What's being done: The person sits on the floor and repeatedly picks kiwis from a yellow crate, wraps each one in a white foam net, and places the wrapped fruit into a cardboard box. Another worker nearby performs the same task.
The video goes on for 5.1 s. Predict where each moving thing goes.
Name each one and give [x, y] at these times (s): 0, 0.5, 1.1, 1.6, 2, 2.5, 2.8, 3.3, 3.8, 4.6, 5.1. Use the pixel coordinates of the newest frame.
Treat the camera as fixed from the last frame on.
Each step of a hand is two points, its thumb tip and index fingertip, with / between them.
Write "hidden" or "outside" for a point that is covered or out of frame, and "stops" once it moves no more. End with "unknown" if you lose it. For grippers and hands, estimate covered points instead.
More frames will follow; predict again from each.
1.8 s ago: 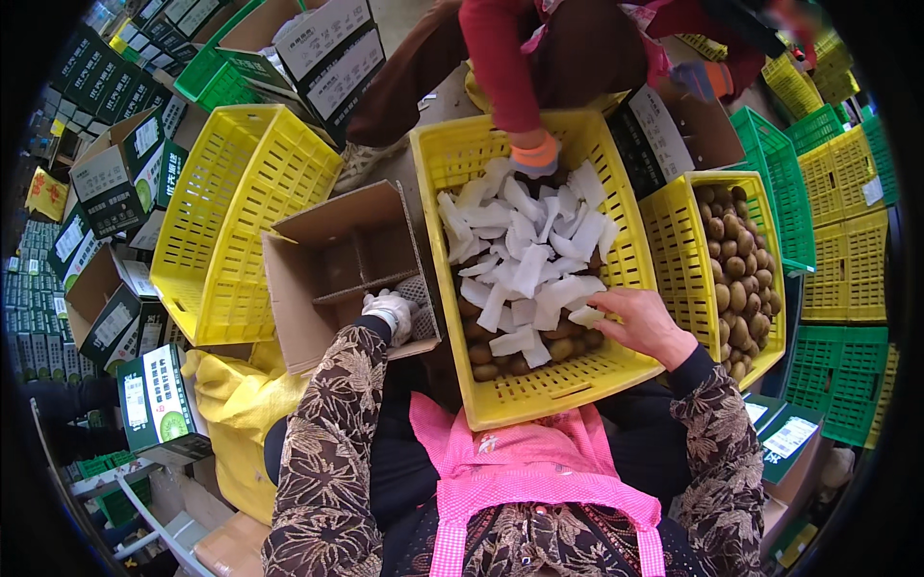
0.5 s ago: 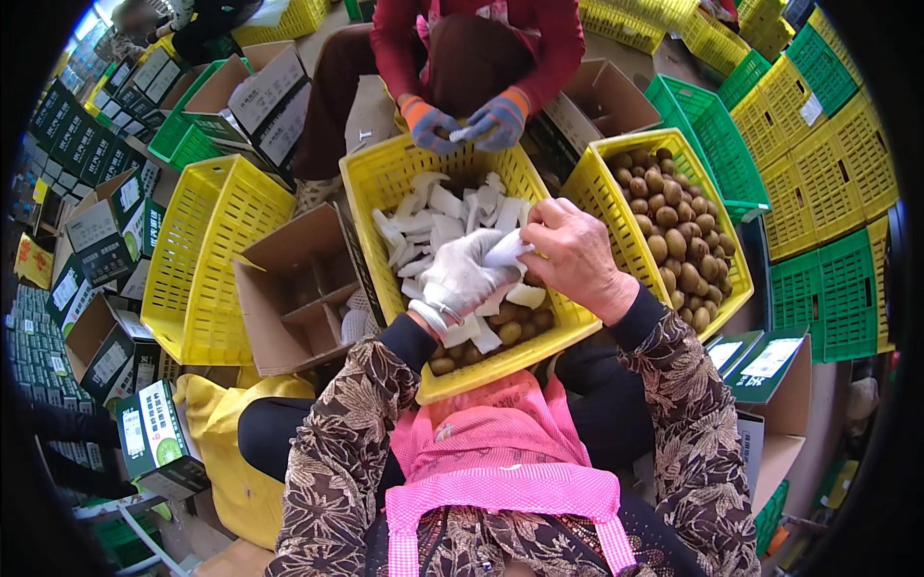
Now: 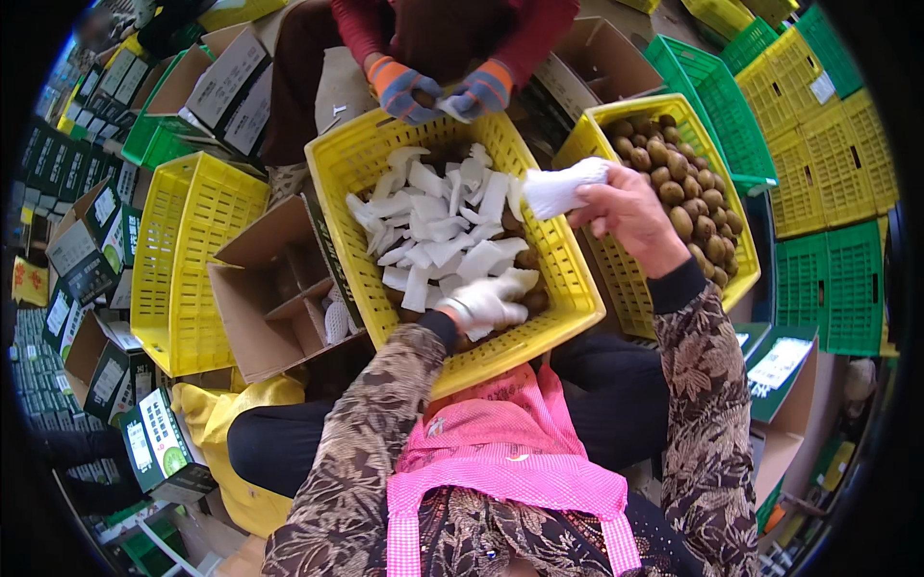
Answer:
white foam net: [560, 189] [581, 208] [490, 233] [483, 272] [514, 222] [328, 280] [333, 297] [336, 308] [334, 311] [335, 303] hidden
brown kiwi: hidden hidden [482, 255] [516, 284] [514, 222] [327, 280] [332, 298] [336, 308] [334, 311] [335, 303] hidden
left hand: [523, 319]/[527, 297] [518, 329]/[518, 323] [511, 266]/[453, 207] [456, 279]/[476, 251] [443, 248]/[463, 233] [323, 254]/[309, 251] [330, 286]/[309, 286] [331, 299]/[317, 297] [329, 318]/[322, 306] [345, 342]/[340, 327] [343, 312]/[340, 300]
right hand: [580, 191]/[573, 183] [587, 204]/[582, 197] [490, 291]/[487, 246] [512, 317]/[489, 262] [508, 236]/[516, 194] [479, 277]/[464, 225] [481, 272]/[469, 239] [486, 284]/[479, 263] [428, 303]/[408, 285] [451, 288]/[442, 279] [466, 278]/[448, 270]

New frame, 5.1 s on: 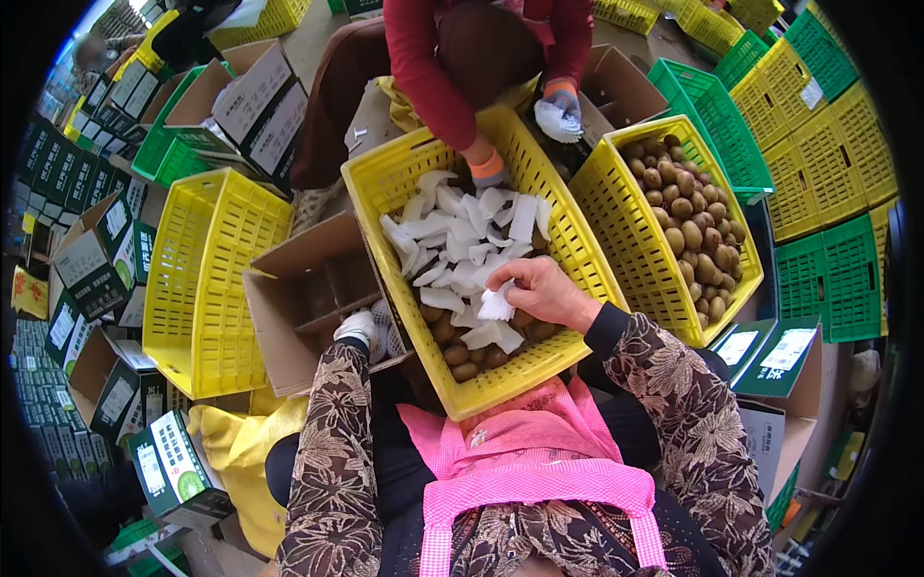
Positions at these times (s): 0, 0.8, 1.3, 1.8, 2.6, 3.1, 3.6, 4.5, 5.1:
white foam net: [497, 301] [554, 279] [583, 254] [609, 225] [595, 221] [546, 249] [548, 305] hidden hidden
brown kiwi: hidden hidden hidden hidden hidden [538, 275] [568, 319] hidden hidden
left hand: [373, 334]/[368, 322] [569, 294]/[542, 253] [581, 254]/[577, 225] [546, 234]/[551, 240] [552, 305]/[533, 299] [529, 286]/[529, 266] [535, 315]/[550, 286] [335, 232]/[328, 238] [381, 274]/[374, 276]
right hand: [510, 293]/[493, 286] [571, 275]/[584, 256] [596, 256]/[597, 244] [623, 227]/[615, 221] [612, 242]/[598, 217] [543, 297]/[550, 253] [586, 334]/[552, 293] [536, 280]/[530, 229] [535, 294]/[528, 275]

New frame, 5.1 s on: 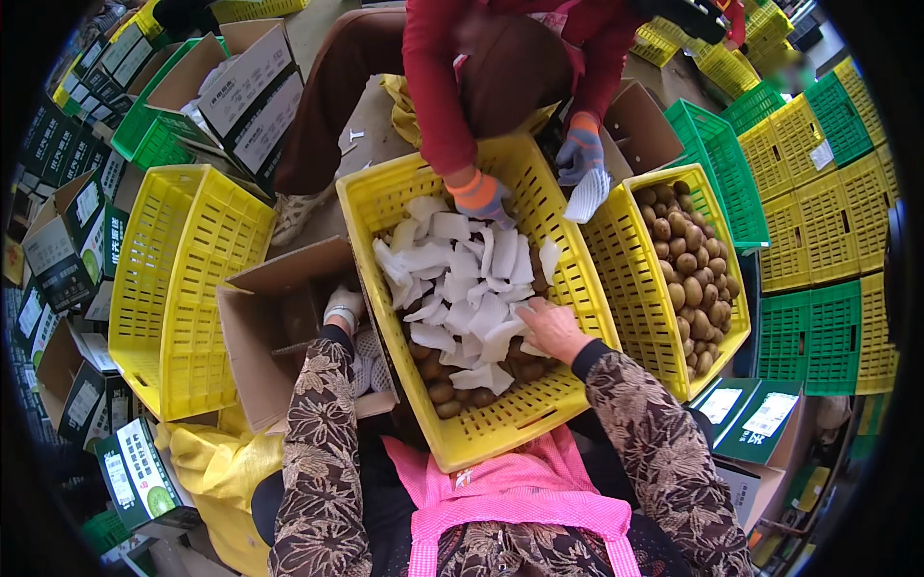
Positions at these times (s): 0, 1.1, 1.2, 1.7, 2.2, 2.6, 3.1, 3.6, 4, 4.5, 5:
white foam net: hidden [589, 326] [593, 324] [677, 264] [650, 272] [580, 285] [550, 357] [587, 321] [554, 327] hidden hidden
brown kiwi: hidden hidden hidden hidden hidden [566, 313] [572, 368] [597, 324] [555, 330] hidden hidden
left hand: [361, 289]/[352, 289] [582, 336]/[583, 309] [588, 336]/[588, 311] [576, 306]/[566, 294] [553, 325]/[544, 307] [557, 319]/[568, 288] [526, 331]/[544, 294] [570, 354]/[560, 345] [527, 286]/[538, 278] [349, 282]/[326, 271] [360, 309]/[350, 309]
right hand: [528, 334]/[523, 314] [616, 323]/[627, 313] [618, 325]/[628, 316] [695, 269]/[685, 252] [673, 286]/[655, 271] [579, 348]/[594, 305] [589, 386]/[563, 346] [601, 350]/[605, 292] [568, 328]/[567, 291] [561, 340]/[569, 273] [539, 338]/[535, 291]

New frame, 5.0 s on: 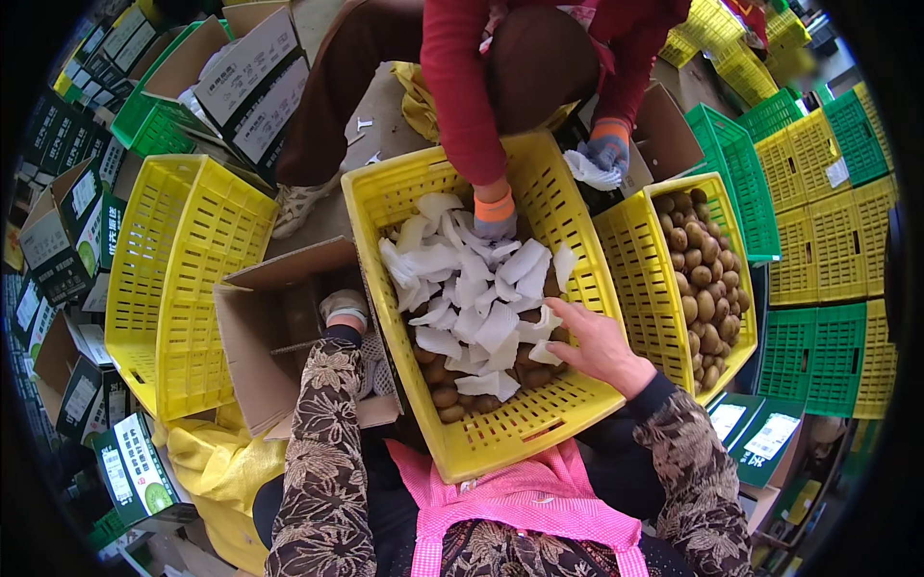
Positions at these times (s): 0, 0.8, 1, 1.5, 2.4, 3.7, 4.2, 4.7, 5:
white foam net: hidden [516, 294] [583, 325] [582, 327] [613, 322] [574, 328] [579, 333] [578, 325] [504, 297]
brown kiwi: hidden hidden hidden hidden hidden [581, 341] [600, 346] [578, 325] [504, 297]
left hand: [365, 305]/[355, 305] [522, 323]/[494, 261] [580, 336]/[576, 320] [585, 349]/[580, 298] [426, 324]/[409, 315] [501, 312]/[482, 291] [550, 346]/[549, 329] [519, 299]/[537, 295] [478, 266]/[484, 261]
right hand: [550, 350]/[548, 303] [536, 297]/[536, 273] [605, 327]/[611, 315] [603, 343]/[607, 327] [622, 323]/[611, 305] [584, 363]/[580, 326] [611, 375]/[594, 318] [580, 337]/[595, 298] [537, 341]/[531, 299]

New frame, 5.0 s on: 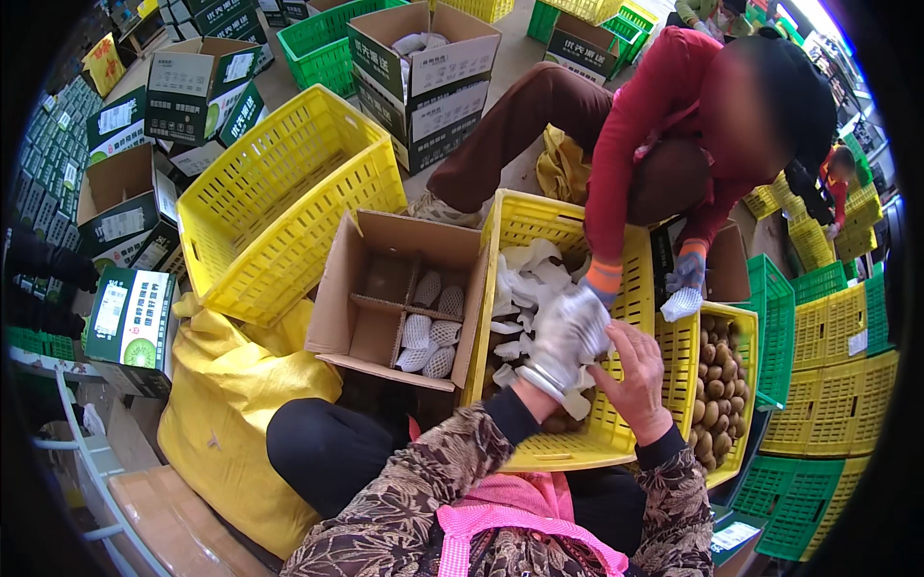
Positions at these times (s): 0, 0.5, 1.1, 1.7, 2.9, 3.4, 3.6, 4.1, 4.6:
white foam net: hidden hidden hidden [612, 379] [658, 352] [647, 365] [650, 351] [626, 381] [609, 403]
brown kiwi: hidden hidden hidden hidden hidden hidden [527, 364] [610, 397] [622, 412]
left hand: [585, 295]/[587, 294] [444, 268]/[451, 275] [447, 234]/[439, 229] [605, 361]/[608, 351] [516, 362]/[509, 354] [470, 368]/[468, 358] [524, 379]/[526, 348] [596, 405]/[643, 355] [601, 393]/[615, 377]
right hand: [601, 366]/[616, 328] [627, 368]/[635, 344] [548, 321]/[552, 307] [618, 395]/[637, 383] [662, 363]/[654, 354] [646, 371]/[639, 361] [638, 379]/[645, 358] [597, 409]/[611, 377] [643, 416]/[624, 391]

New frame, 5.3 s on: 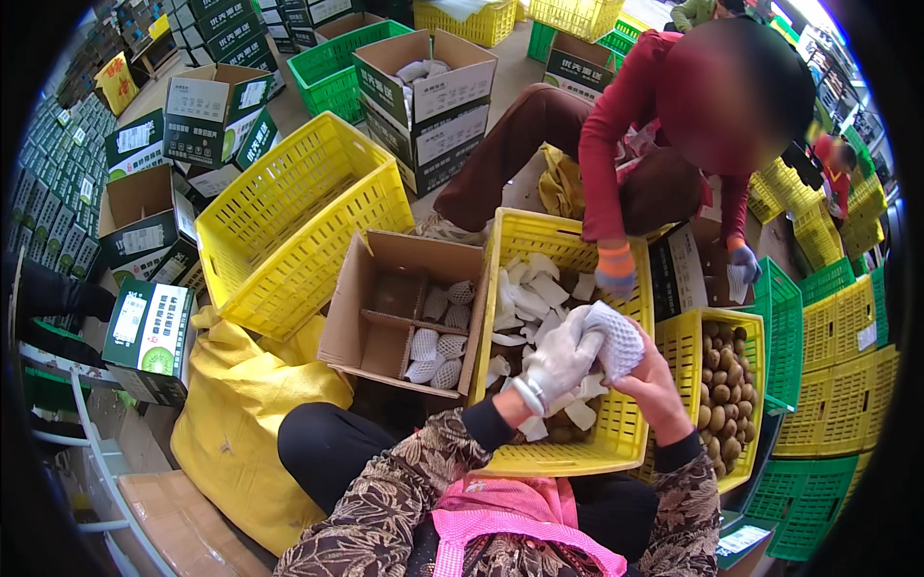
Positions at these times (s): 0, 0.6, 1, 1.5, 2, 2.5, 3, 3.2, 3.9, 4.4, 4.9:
white foam net: [614, 342] [620, 353] [604, 364] [451, 282] hidden hidden hidden hidden hidden hidden hidden
brown kiwi: [614, 342] [620, 353] [602, 362] [451, 282] hidden hidden hidden hidden hidden hidden hidden
white foam net: hidden hidden hidden hidden hidden hidden hidden hidden [594, 331] [621, 387] [631, 377]
left hand: [602, 328]/[599, 307] [476, 278]/[484, 278] [450, 313]/[454, 297] [473, 331]/[467, 317] [467, 350]/[462, 346] [464, 351]/[458, 347] [460, 309]/[467, 302] [457, 313]/[469, 294] [549, 307]/[552, 289] [608, 396]/[612, 382] [613, 389]/[618, 372]
right hand: [623, 378]/[627, 320] [631, 358]/[619, 342] [612, 372]/[606, 348] [451, 286]/[461, 279] [441, 301]/[456, 294] [451, 297]/[450, 290] [465, 281]/[466, 265] [572, 340]/[580, 313] [599, 343]/[600, 340] [635, 385]/[645, 368] [637, 391]/[644, 382]

